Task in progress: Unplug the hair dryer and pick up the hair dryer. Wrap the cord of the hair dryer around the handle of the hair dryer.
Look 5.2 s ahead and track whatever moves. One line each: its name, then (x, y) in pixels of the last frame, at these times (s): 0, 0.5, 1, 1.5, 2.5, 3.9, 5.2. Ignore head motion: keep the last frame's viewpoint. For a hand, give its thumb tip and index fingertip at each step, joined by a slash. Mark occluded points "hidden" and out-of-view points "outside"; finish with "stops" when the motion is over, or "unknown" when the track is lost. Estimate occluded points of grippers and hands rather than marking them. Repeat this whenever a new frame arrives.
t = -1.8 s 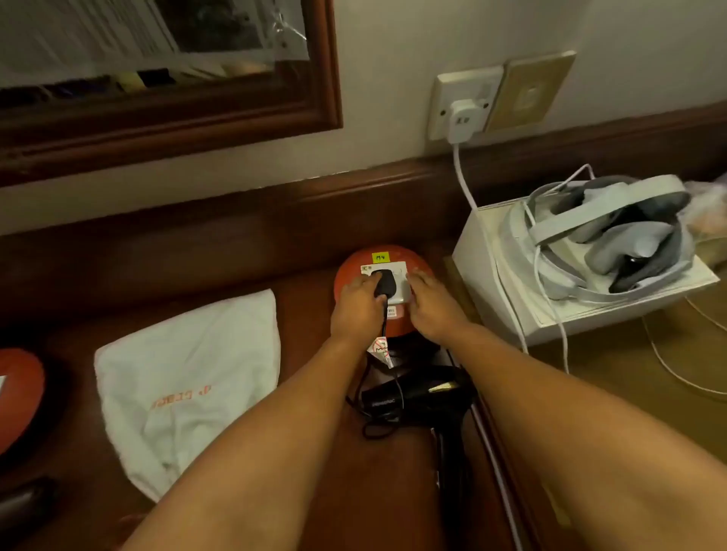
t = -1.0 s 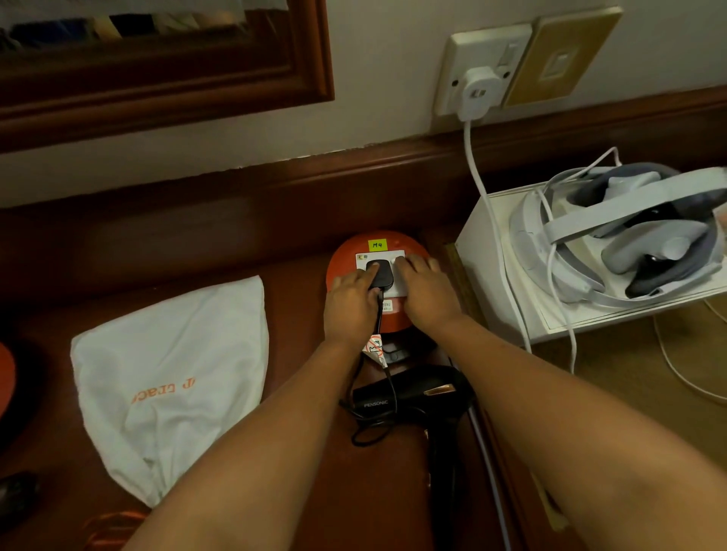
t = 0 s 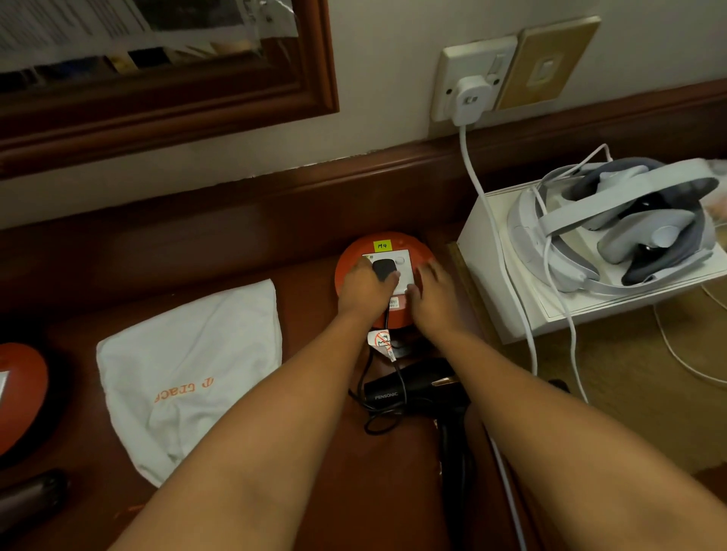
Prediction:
black hair dryer with cord and plug: (437, 390) (437, 390) (437, 390) (437, 390) (435, 387) (334, 329) outside
left hand: (396, 271)/(369, 263) (399, 274)/(359, 254) (398, 255)/(358, 240) (324, 300)/(302, 302) (268, 415)/(246, 397) (308, 385)/(277, 328) outside
right hand: (413, 283)/(420, 261) (408, 277)/(413, 253) (406, 277)/(414, 254) (415, 311)/(434, 284) (433, 499)/(477, 476) (386, 449)/(377, 441) (177, 300)/(179, 280)

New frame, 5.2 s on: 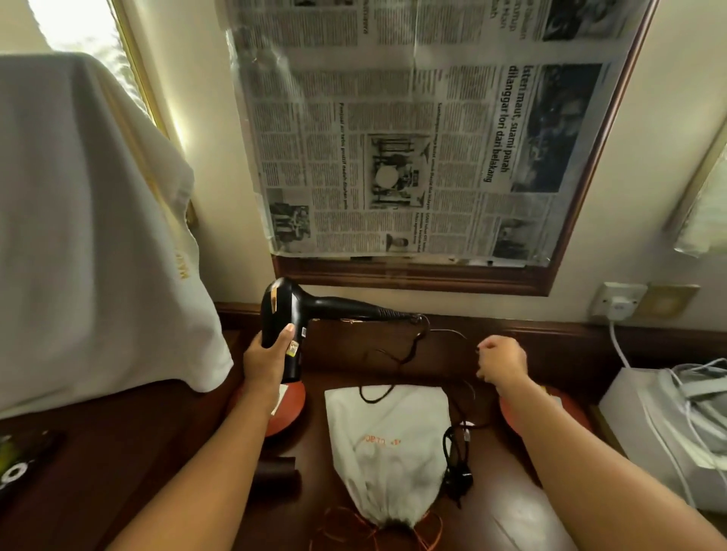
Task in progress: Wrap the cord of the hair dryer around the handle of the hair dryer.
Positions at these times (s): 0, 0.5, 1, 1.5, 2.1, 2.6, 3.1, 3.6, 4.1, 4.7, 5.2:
black hair dryer with cord and plug: (298, 308) (311, 291) (321, 300) (349, 382) (303, 315) (300, 317) (305, 314) (298, 331) (311, 312) (312, 306) (315, 307)
left hand: (291, 327)/(286, 327) (309, 308)/(307, 310) (314, 319)/(315, 323) (396, 331)/(391, 305) (385, 288)/(375, 268) (392, 299)/(382, 273) (414, 322)/(389, 320) (414, 329)/(385, 329) (426, 300)/(396, 305) (431, 321)/(407, 319) (437, 318)/(412, 303)
right hand: (479, 351)/(474, 345) (429, 307)/(427, 290) (419, 286)/(413, 296) (424, 288)/(420, 299) (422, 333)/(419, 336) (427, 323)/(435, 348) (439, 331)/(440, 342) (465, 304)/(457, 312) (457, 321)/(452, 342) (467, 324)/(460, 337) (463, 287)/(463, 294)

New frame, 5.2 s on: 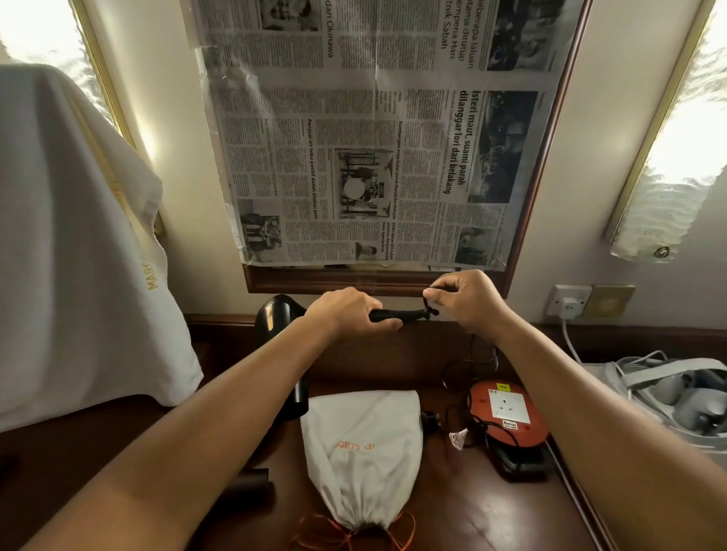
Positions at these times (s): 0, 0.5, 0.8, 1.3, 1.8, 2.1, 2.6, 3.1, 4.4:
black hair dryer with cord and plug: (285, 314) (289, 311) (290, 314) (294, 313) (294, 304) (292, 293) (289, 296) stops
left hand: (401, 319)/(379, 307) (404, 316)/(380, 299) (405, 303)/(377, 302) (411, 296)/(382, 301) (418, 299)/(397, 286) (419, 301)/(399, 296) (410, 300)/(380, 290) (405, 279)/(377, 273) (408, 314)/(380, 308)
right hand: (424, 290)/(424, 296) (428, 302)/(420, 306) (429, 312)/(426, 294) (424, 323)/(408, 342) (425, 309)/(430, 346) (445, 280)/(458, 302) (425, 284)/(424, 288) (423, 327)/(411, 344) (424, 277)/(428, 288)

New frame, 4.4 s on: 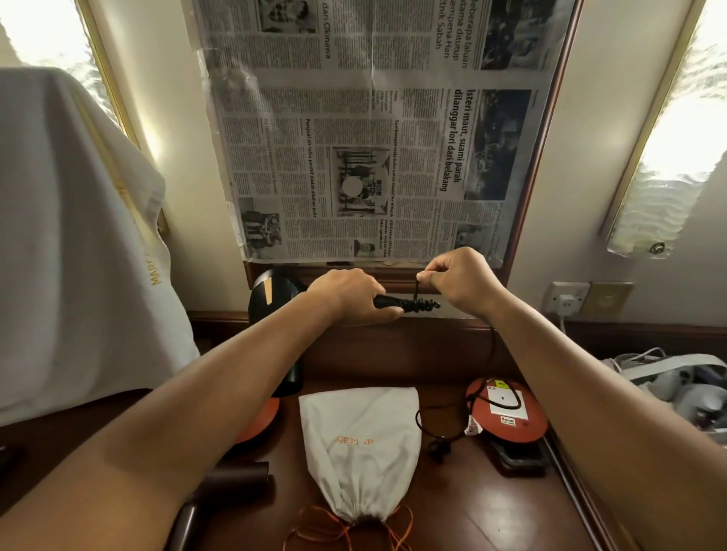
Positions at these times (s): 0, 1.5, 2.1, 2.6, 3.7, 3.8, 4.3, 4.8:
black hair dryer with cord and plug: (282, 290) (280, 272) (291, 290) (297, 299) (285, 299) (283, 297) stops
left hand: (403, 308)/(376, 303) (402, 282)/(377, 274) (405, 308)/(385, 291) (415, 301)/(395, 288) (408, 302)/(381, 283) (407, 299)/(380, 280) (416, 296)/(391, 279) (414, 304)/(393, 294)
right hand: (419, 272)/(422, 283) (400, 315)/(385, 343) (402, 294)/(415, 322) (411, 349)/(413, 368) (429, 317)/(424, 330) (423, 335)/(412, 340) (410, 348)/(413, 359) (406, 364)/(400, 360)

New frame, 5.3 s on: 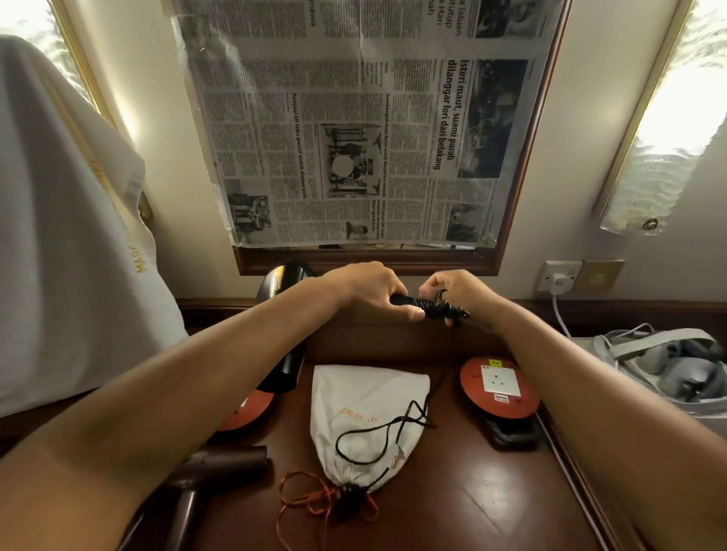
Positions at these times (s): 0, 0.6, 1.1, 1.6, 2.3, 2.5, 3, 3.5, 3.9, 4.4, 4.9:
black hair dryer with cord and plug: (289, 278) (284, 276) (270, 278) (259, 269) (279, 268) (280, 266) (276, 262) (279, 267) (275, 267) (286, 276) (288, 269)
left hand: (422, 310)/(401, 308) (410, 291)/(380, 288) (397, 258)/(364, 260) (393, 259)/(358, 276) (420, 294)/(396, 296) (418, 294)/(393, 292) (406, 273)/(384, 257) (407, 269)/(388, 262) (404, 298)/(394, 292) (406, 302)/(396, 295) (406, 281)/(391, 276)
right hand: (437, 303)/(425, 302) (427, 280)/(425, 286) (399, 334)/(390, 336) (414, 324)/(412, 358) (437, 275)/(442, 289) (433, 243)/(451, 261) (420, 278)/(417, 288) (413, 322)/(410, 341) (431, 289)/(425, 308) (423, 256)/(421, 267) (430, 285)/(414, 289)

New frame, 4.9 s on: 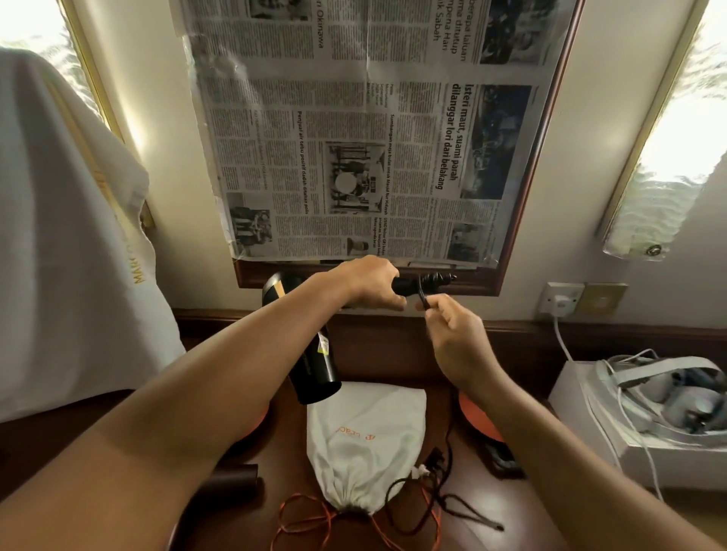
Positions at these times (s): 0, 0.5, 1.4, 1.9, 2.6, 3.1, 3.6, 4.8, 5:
left hand: (406, 301)/(391, 296) (410, 304)/(401, 297) (412, 322)/(405, 311) (412, 303)/(394, 292) (406, 298)/(399, 292) (409, 315)/(407, 305) (408, 328)/(392, 314) (414, 310)/(408, 300) (418, 320)/(412, 310)
right hand: (431, 308)/(414, 311) (420, 327)/(401, 337) (434, 275)/(452, 283) (436, 293)/(434, 306) (410, 314)/(408, 347) (429, 309)/(427, 321) (422, 275)/(441, 284) (415, 341)/(402, 348) (419, 326)/(422, 344)

